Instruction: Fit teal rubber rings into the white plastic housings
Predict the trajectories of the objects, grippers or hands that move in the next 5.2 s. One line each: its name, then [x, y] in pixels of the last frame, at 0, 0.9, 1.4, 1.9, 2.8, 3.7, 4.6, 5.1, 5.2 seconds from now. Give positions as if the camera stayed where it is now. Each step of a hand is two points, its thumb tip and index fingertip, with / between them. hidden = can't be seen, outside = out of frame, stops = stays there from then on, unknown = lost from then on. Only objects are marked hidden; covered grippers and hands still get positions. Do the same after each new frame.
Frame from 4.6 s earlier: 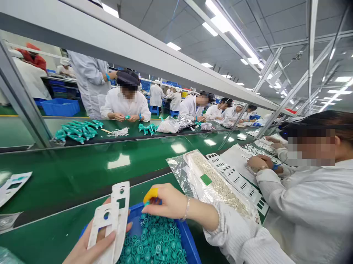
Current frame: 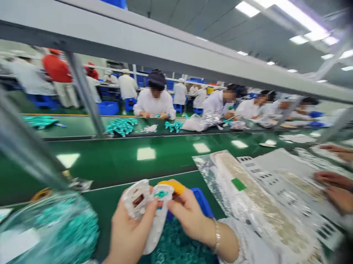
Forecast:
white plastic housing: [158, 216] [155, 215] [174, 187] [141, 159] [55, 162] stops
white plastic housing: [137, 199] [121, 199] [121, 180] [122, 167] [170, 231] [176, 202] [176, 203] [175, 200] [170, 194]
teal rubber ring: [161, 194] [159, 194] [180, 168] [142, 152] [66, 163] stops
teal rubber ring: hidden hidden hidden hidden [179, 195] [176, 196] [175, 194] [174, 192] [169, 184]
right hand: [161, 205]/[154, 192] [158, 200]/[149, 192] [170, 177]/[165, 171] [172, 231]/[175, 231] [180, 197]/[175, 193] [175, 200]/[166, 204] [170, 198]/[166, 209] [170, 193]/[165, 201] [170, 194]/[161, 193]

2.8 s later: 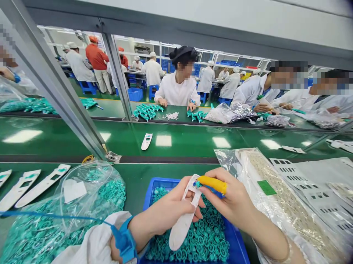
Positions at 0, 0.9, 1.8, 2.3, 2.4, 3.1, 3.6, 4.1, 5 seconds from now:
white plastic housing: [185, 213] [192, 190] [193, 191] [191, 187] [187, 182] [150, 146] [139, 145] [128, 145] [128, 145]
teal rubber ring: [197, 184] [194, 184] [193, 182] [192, 180] [188, 172] hidden hidden [127, 140] [127, 140]
left hand: [195, 211]/[202, 190] [195, 190]/[199, 185] [185, 189]/[191, 181] [187, 185]/[194, 182] [181, 173]/[186, 169] [152, 140]/[148, 138] [152, 138]/[149, 135] [174, 154]/[173, 150] [174, 151]/[172, 149]
right hand: [204, 188]/[200, 183] [199, 189]/[189, 190] [195, 186]/[189, 196] [195, 181]/[189, 188] [194, 182]/[185, 179] [182, 204]/[179, 207] [181, 216]/[180, 211] [179, 220]/[181, 213] [179, 212]/[176, 209]

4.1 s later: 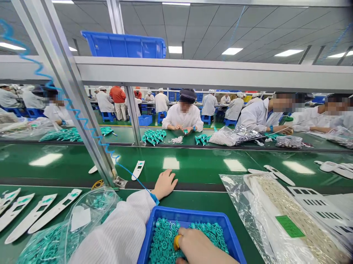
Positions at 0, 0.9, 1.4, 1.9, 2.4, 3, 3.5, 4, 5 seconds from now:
white plastic housing: hidden hidden hidden [226, 167] [224, 170] [226, 167] [172, 168] [172, 181] [138, 164]
white plastic housing: hidden hidden hidden [237, 165] [241, 167] [231, 166] [173, 162] [173, 164] [183, 194]
left hand: [176, 179]/[175, 176] [176, 177]/[174, 174] [159, 150]/[158, 149] [177, 160]/[177, 161] [169, 174]/[172, 175] [169, 174]/[172, 175] [166, 163]/[180, 170] [175, 176]/[179, 168] [141, 148]/[151, 153]
right hand: outside/[182, 255] [181, 254]/[178, 250] unknown

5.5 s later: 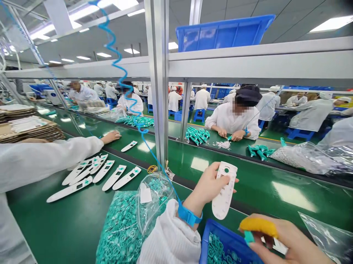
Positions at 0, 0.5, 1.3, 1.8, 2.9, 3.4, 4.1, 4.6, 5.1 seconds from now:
white plastic housing: [224, 191] [277, 223] [296, 225] [304, 224] [317, 220] [312, 241] [234, 185] [194, 171] [181, 164]
white plastic housing: [277, 245] [277, 245] [277, 245] [277, 245] [277, 245] [277, 245] [277, 245] [298, 248] [273, 201]
teal rubber ring: [249, 237] [264, 201] [263, 199] [260, 198] [266, 204] [255, 202] [221, 165] [209, 165] [198, 164]
left hand: [232, 178]/[230, 170] [261, 210]/[266, 202] [260, 200]/[266, 200] [262, 201]/[269, 203] [260, 205]/[255, 199] [255, 205]/[249, 199] [224, 170]/[219, 166] [194, 164]/[190, 163] [245, 188]/[240, 185]
right hand: [246, 239]/[242, 230] [263, 206]/[261, 203] [267, 211]/[263, 202] [268, 211]/[264, 199] [266, 206]/[255, 200] [261, 208]/[248, 199] outside outside/[276, 242] [256, 202]/[249, 202]

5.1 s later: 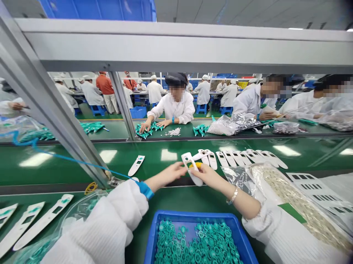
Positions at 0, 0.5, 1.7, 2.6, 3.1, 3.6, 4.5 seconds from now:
white plastic housing: [192, 169] [195, 151] [145, 208] hidden hidden hidden hidden
white plastic housing: [199, 155] [200, 158] [158, 196] hidden hidden hidden hidden
bunch of white plastic housings: [245, 158] [245, 158] [245, 158] [210, 161] [198, 161] [192, 167] [214, 195]
left hand: [183, 164]/[182, 163] [195, 157]/[192, 154] [149, 198]/[147, 191] [178, 158]/[172, 154] [189, 154]/[182, 151] [193, 157]/[193, 157] [197, 181]/[194, 184]
right hand: [191, 172]/[189, 174] [210, 159]/[209, 159] [193, 209]/[189, 204] [235, 153]/[236, 152] [207, 153]/[208, 152] [194, 158]/[192, 157] [223, 192]/[222, 178]

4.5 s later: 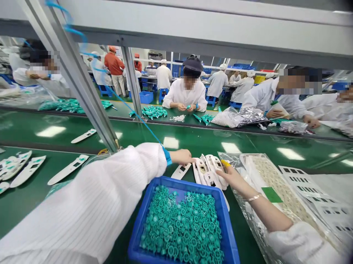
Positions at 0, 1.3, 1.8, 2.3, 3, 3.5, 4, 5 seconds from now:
white plastic housing: hidden [154, 201] [163, 200] [161, 197] [162, 194] [161, 192] [171, 177] [147, 136]
bunch of white plastic housings: [208, 171] [199, 165] stops
teal rubber ring: hidden [173, 188] [175, 180] [171, 178] [167, 179] [170, 177] [174, 174] hidden
left hand: [196, 158]/[193, 161] [171, 189]/[170, 184] [180, 189]/[182, 185] [179, 184]/[181, 187] [175, 181]/[182, 179] [172, 180]/[170, 175] [175, 177]/[175, 171] [160, 142]/[154, 141]
right hand: [217, 170]/[219, 161] [182, 190]/[177, 186] [186, 184]/[178, 182] [183, 182]/[182, 185] [181, 183]/[178, 179] [181, 180]/[174, 174] [178, 179]/[172, 173] [181, 200]/[178, 206]

